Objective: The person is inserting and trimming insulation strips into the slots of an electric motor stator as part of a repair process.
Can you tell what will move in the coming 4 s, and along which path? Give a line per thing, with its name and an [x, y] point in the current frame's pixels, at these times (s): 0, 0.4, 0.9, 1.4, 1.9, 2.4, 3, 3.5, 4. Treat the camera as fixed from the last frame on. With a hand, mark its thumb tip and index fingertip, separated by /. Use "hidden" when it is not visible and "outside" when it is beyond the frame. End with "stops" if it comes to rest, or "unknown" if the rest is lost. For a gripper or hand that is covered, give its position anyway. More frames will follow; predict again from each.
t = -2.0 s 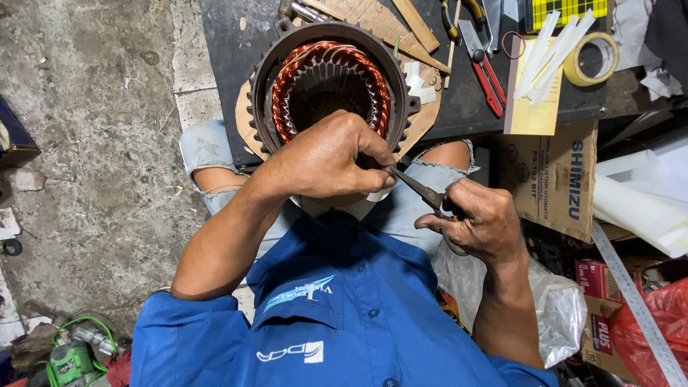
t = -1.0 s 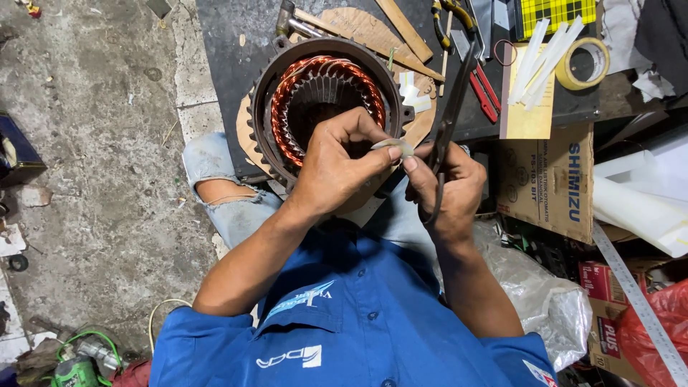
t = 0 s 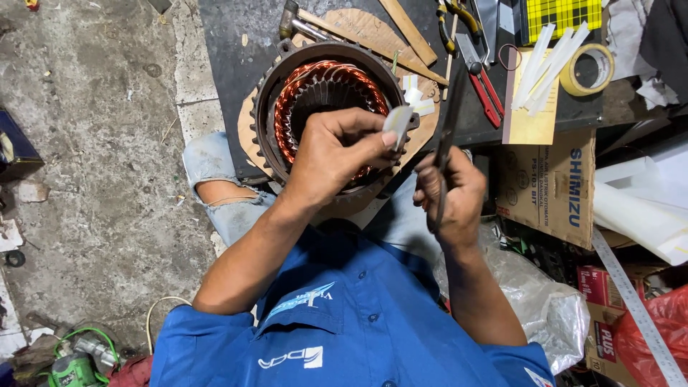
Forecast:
dark metal scissors: [445, 151] [409, 168] [410, 167] [411, 168] [411, 168] [410, 166] [415, 167] [434, 163] [455, 119]
small curved white insulation piece: [397, 126] [384, 103] [381, 104] [380, 104] [382, 106] [384, 116] [390, 123] [392, 123] [327, 97]
left hand: [397, 140]/[398, 130] [388, 118]/[387, 107] [384, 119]/[386, 110] [384, 118]/[388, 110] [379, 110]/[379, 92] [380, 113]/[382, 107] [384, 121]/[387, 114] [385, 118]/[388, 110] [321, 103]/[317, 84]
right hand: [420, 162]/[416, 168] [380, 181]/[413, 181] [385, 179]/[418, 183] [388, 180]/[419, 186] [388, 180]/[418, 187] [384, 180]/[417, 185] [390, 177]/[421, 185] [401, 167]/[425, 175] [446, 132]/[469, 133]

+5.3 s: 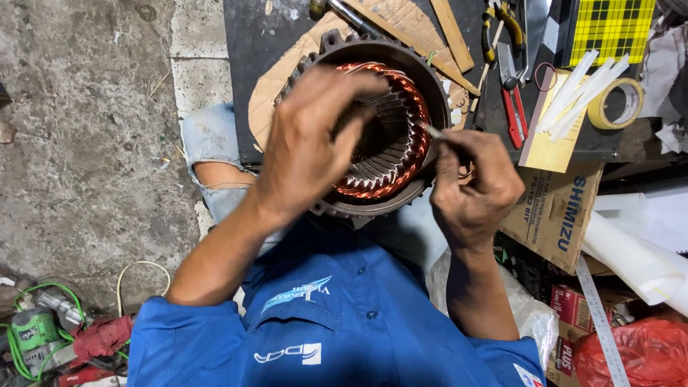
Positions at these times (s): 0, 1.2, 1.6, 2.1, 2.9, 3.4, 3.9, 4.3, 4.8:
small curved white insulation piece: [432, 131] [432, 109] [422, 92] [412, 91] [396, 91] [395, 90] [391, 91] [394, 88] [397, 84]
left hand: [364, 111]/[378, 85] [374, 77]/[384, 37] [393, 83]/[380, 23] [394, 79]/[380, 30] [388, 80]/[380, 29] [385, 79]/[379, 27] [384, 80]/[377, 33] [385, 80]/[379, 30] [380, 83]/[378, 33]
right hand: [441, 140]/[445, 134] [444, 119]/[446, 110] [432, 96]/[434, 90] [422, 92]/[425, 86] [425, 88]/[414, 90] [416, 80]/[414, 89] [414, 85]/[417, 98] [416, 83]/[428, 102] [404, 83]/[415, 80]

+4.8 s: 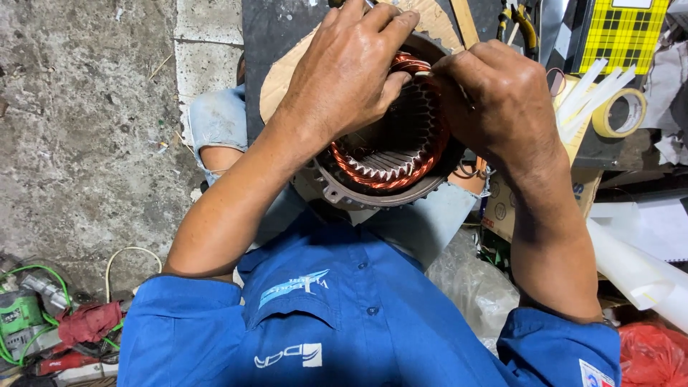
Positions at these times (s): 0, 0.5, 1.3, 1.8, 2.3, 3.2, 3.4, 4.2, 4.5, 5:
motor stator with copper windings: [383, 116] [382, 116] [382, 117] [382, 118] [380, 116] [385, 116] [385, 115] [382, 117] [385, 111] [401, 113]
left hand: [405, 71]/[410, 19] [406, 71]/[411, 16] [414, 71]/[413, 57] [429, 65]/[429, 61] [437, 69]/[433, 67] [437, 71]/[441, 66] [439, 74]/[443, 64] [438, 75]/[439, 63] [436, 77]/[447, 58] [431, 75]/[443, 52]
right hand: [430, 72]/[442, 70] [430, 77]/[444, 73] [434, 75]/[436, 77] [437, 80]/[443, 76] [443, 90]/[443, 73] [444, 104]/[454, 76] [441, 103]/[455, 76] [443, 100]/[448, 78] [443, 101]/[467, 76] [450, 109]/[464, 78]

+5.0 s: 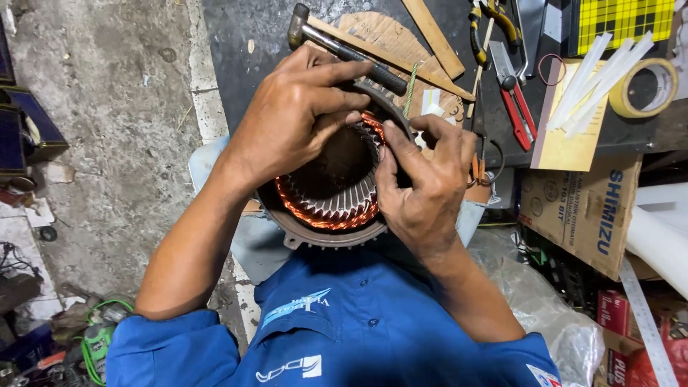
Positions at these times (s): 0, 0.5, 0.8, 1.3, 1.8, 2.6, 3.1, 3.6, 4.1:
left hand: [361, 118]/[368, 95] [360, 109]/[366, 96] [326, 69]/[341, 73] [353, 118]/[359, 102] [354, 114]/[357, 107] [368, 115]/[361, 98] [368, 116]/[358, 104] [368, 113]/[361, 100] [365, 105]/[360, 96]
right hand: [386, 148]/[386, 121] [391, 145]/[386, 119] [389, 148]/[384, 117] [388, 130]/[393, 120] [389, 126]/[396, 121] [378, 139]/[378, 119] [385, 141]/[385, 116] [392, 147]/[387, 124] [384, 136]/[388, 115]

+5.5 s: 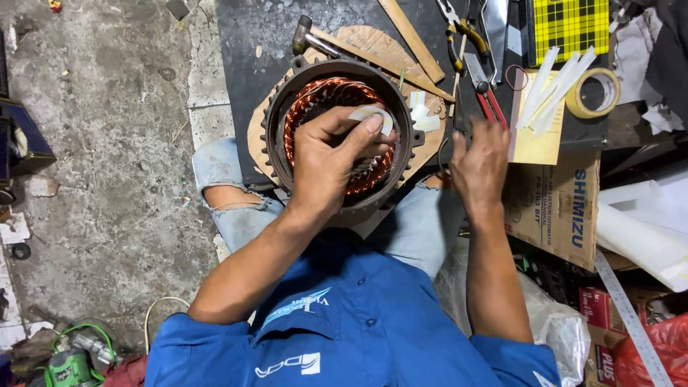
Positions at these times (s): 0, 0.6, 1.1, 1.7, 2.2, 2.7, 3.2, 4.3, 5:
dark metal scissors: [459, 127] [462, 136] [444, 167] [405, 170] [408, 173] [416, 180] [429, 187] [440, 196] [447, 207]
small curved white insulation piece: [373, 116] [366, 116] [361, 114] [364, 124] [370, 128] [376, 130] [384, 136] [404, 168] [408, 190]
left hand: [380, 119]/[381, 109] [375, 123]/[371, 110] [375, 124]/[367, 108] [382, 134]/[376, 120] [386, 136]/[379, 122] [394, 138]/[386, 120] [405, 150]/[399, 128] [409, 166]/[413, 163] [417, 184]/[420, 184]
right hand: [458, 136]/[469, 122] [459, 163]/[468, 151] [419, 182]/[443, 173] [385, 186]/[419, 191] [385, 190]/[423, 198] [394, 197]/[426, 205] [412, 203]/[443, 213] [425, 217]/[457, 218] [440, 228]/[472, 229]

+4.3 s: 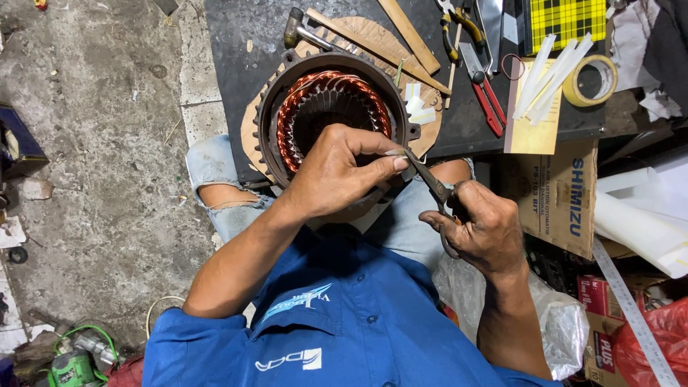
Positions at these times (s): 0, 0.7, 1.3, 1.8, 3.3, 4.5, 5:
dark metal scissors: [437, 190] [445, 201] [441, 204] [475, 149] hidden hidden hidden
small curved white insulation piece: [401, 162] [406, 185] [402, 193] [402, 194] [359, 82] [347, 88] [359, 83]
left hand: [406, 161]/[410, 157] [414, 179]/[417, 179] [413, 180]/[417, 183] [402, 194]/[414, 186] [314, 85]/[331, 38] [317, 80]/[334, 44] [326, 79]/[333, 45]
right hand: [423, 211]/[455, 211] [438, 222]/[471, 223] [430, 225]/[463, 222] [456, 154]/[481, 165] [366, 87]/[367, 75] [366, 83]/[354, 85] [368, 101]/[367, 79]

